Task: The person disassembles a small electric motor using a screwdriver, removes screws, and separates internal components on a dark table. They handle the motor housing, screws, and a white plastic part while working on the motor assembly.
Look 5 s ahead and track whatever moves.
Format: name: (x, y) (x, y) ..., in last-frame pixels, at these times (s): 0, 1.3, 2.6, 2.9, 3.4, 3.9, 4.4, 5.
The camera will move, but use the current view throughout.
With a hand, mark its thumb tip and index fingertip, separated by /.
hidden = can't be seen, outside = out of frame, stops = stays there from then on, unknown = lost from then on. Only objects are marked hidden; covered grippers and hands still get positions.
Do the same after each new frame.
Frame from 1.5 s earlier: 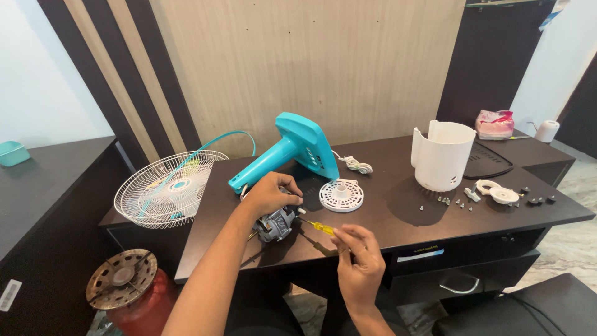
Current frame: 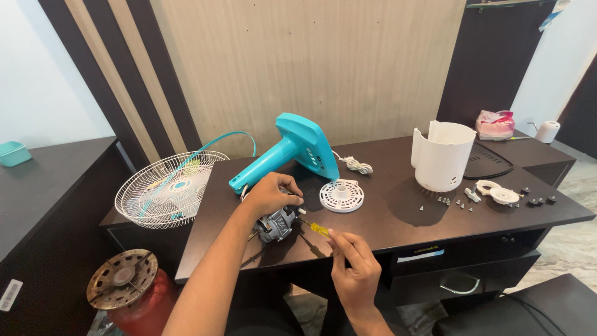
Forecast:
yellow screwdriver: (316, 227) (319, 228) (315, 228) (327, 261) (331, 260) (368, 260) (454, 249) hidden
small metal screw: hidden hidden hidden (299, 215) (300, 220) (359, 208) (438, 207) (420, 209)
right hand: (331, 240)/(331, 228) (335, 241)/(336, 227) (299, 227)/(305, 226) (296, 218)/(304, 218) (298, 221)/(302, 224) (367, 207)/(357, 211) (442, 205)/(440, 204) (426, 210)/(427, 207)

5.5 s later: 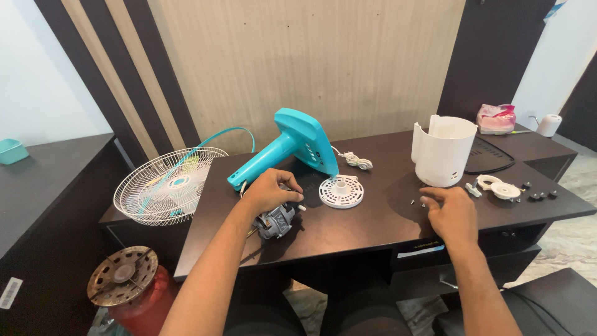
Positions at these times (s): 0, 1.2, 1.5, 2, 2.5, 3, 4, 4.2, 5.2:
yellow screwdriver: hidden hidden hidden hidden hidden (404, 198) (380, 198) stops
left hand: (300, 200)/(296, 196) (300, 199)/(296, 195) (300, 199)/(296, 195) (297, 199)/(294, 195) (298, 200)/(294, 196) (299, 199)/(296, 195) (301, 201)/(296, 197) (301, 201)/(296, 197) (303, 180)/(298, 194)
right hand: (422, 201)/(423, 190) (425, 205)/(418, 199) (422, 206)/(416, 199) (424, 203)/(418, 198) (426, 196)/(424, 194) (402, 191)/(401, 168) (303, 193)/(306, 183) (303, 198)/(302, 192) (292, 211)/(301, 191)

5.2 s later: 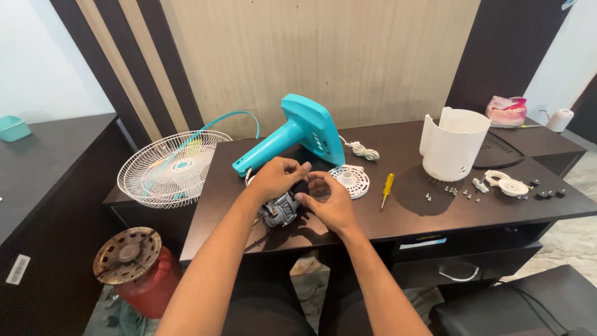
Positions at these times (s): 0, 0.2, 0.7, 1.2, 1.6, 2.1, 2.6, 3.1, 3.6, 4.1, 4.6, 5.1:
grey electric fan motor: (281, 208) (281, 209) (283, 209) (288, 211) (289, 211) (286, 208) (290, 206) (287, 204) (292, 199) (291, 198) (290, 198) (286, 200)
black gearbox cover: hidden hidden hidden hidden hidden (307, 190) (311, 186) (309, 184) (309, 181) (308, 184) (316, 192) (319, 182)
dark brown desk: (388, 185) (388, 185) (388, 185) (388, 185) (388, 185) (386, 185) (386, 178) (378, 175) stops
left hand: (309, 166)/(303, 181) (306, 160)/(303, 181) (309, 169)/(305, 181) (312, 169)/(309, 180) (312, 168)/(308, 173) (204, 191)/(197, 211) (198, 204)/(193, 224) (246, 164)/(241, 165) (304, 183)/(300, 175) (296, 181)/(301, 175) (296, 181)/(301, 175) (310, 176)/(309, 165)
right hand: (297, 197)/(307, 178) (298, 191)/(307, 176) (298, 183)/(304, 182) (303, 185)/(309, 183) (308, 188)/(310, 184) (310, 192)/(312, 186) (313, 189)/(314, 183) (310, 189)/(311, 185) (310, 187)/(310, 180) (306, 193)/(307, 174) (324, 182)/(320, 183) (332, 177)/(331, 176)

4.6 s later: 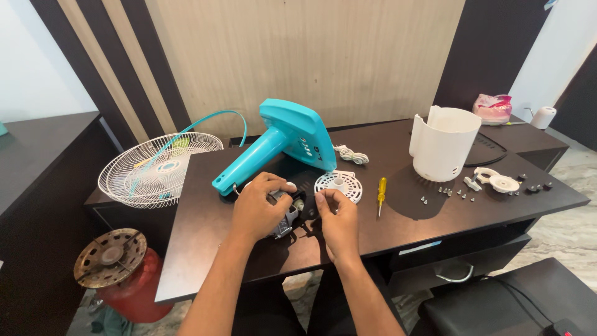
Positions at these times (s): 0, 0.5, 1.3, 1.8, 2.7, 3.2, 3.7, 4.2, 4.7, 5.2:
grey electric fan motor: (282, 215) (277, 218) (277, 218) (277, 218) (276, 208) (266, 211) stops
black gearbox cover: (310, 207) (313, 197) (304, 188) (298, 183) (363, 192) (365, 197) (368, 197) stops
white plastic gear shaft: hidden hidden hidden hidden (304, 213) (293, 216) (290, 216) (290, 216) (292, 218) (301, 206)
small off-white gear: hidden hidden hidden hidden (299, 207) (289, 209) (288, 208) (289, 210) stops
left hand: (288, 196)/(293, 188) (303, 191)/(302, 179) (311, 204)/(300, 181) (288, 184)/(295, 191) (290, 220)/(283, 189) (273, 223)/(274, 192) (272, 221)/(277, 198) (284, 208)/(280, 198) stops
right hand: (317, 194)/(313, 196) (326, 190)/(325, 189) (313, 200)/(319, 176) (312, 199)/(316, 176) (364, 201)/(369, 187) (356, 203)/(371, 192) (333, 194)/(340, 192) (288, 222)/(295, 214) (290, 228)/(295, 227) (312, 204)/(314, 206)

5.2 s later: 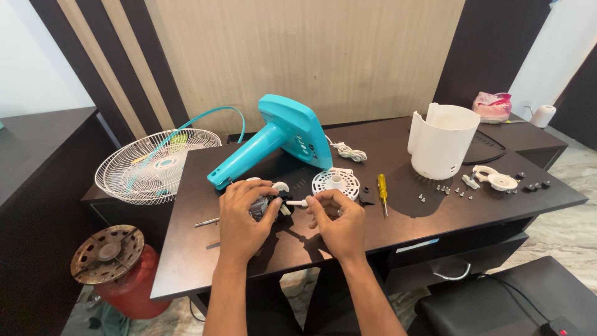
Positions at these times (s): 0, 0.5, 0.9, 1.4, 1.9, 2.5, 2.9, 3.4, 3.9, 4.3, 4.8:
grey electric fan motor: (260, 207) (260, 206) (260, 205) (260, 205) (249, 204) (225, 211) (222, 213) stops
white plastic gear shaft: (298, 203) (289, 237) (278, 224) (277, 225) (322, 201) (329, 205) stops
small off-white gear: (285, 210) (285, 210) (286, 212) (288, 219) (336, 200) (340, 208) (339, 206) (338, 208) (335, 209) (326, 215) (326, 214)
left hand: (280, 202)/(275, 193) (278, 200)/(274, 190) (275, 197)/(274, 190) (274, 198)/(273, 190) (263, 203)/(243, 191) (233, 217)/(222, 188) (226, 220)/(220, 187) (225, 221)/(229, 193) (238, 201)/(230, 193) (236, 201)/(229, 193) (225, 195)/(208, 194)
right hand: (309, 201)/(310, 202) (299, 220)/(290, 206) (288, 218)/(288, 210) (285, 221)/(284, 211) (333, 208)/(337, 197) (327, 210)/(335, 205) (329, 209)/(339, 201) (328, 215)/(334, 202) (326, 216)/(329, 203) (322, 211)/(328, 198) (271, 238)/(265, 214)

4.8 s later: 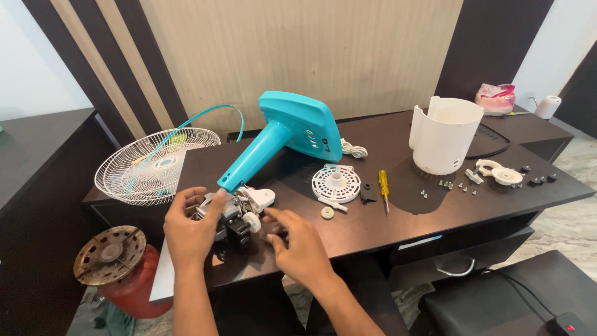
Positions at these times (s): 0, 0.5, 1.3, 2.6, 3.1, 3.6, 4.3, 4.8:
grey electric fan motor: (219, 213) (219, 217) (218, 217) (214, 215) (224, 213) (229, 214) stops
left hand: (223, 194)/(206, 193) (208, 192)/(205, 195) (211, 193)/(208, 197) (201, 193)/(211, 196) (211, 191)/(218, 193) (222, 190)/(224, 194) stops
right hand: (271, 237)/(264, 212) (255, 242)/(248, 224) (246, 249)/(239, 223) (242, 244)/(248, 203) (250, 234)/(259, 202) (248, 240)/(260, 206) (256, 244)/(249, 216) (304, 208)/(303, 187)

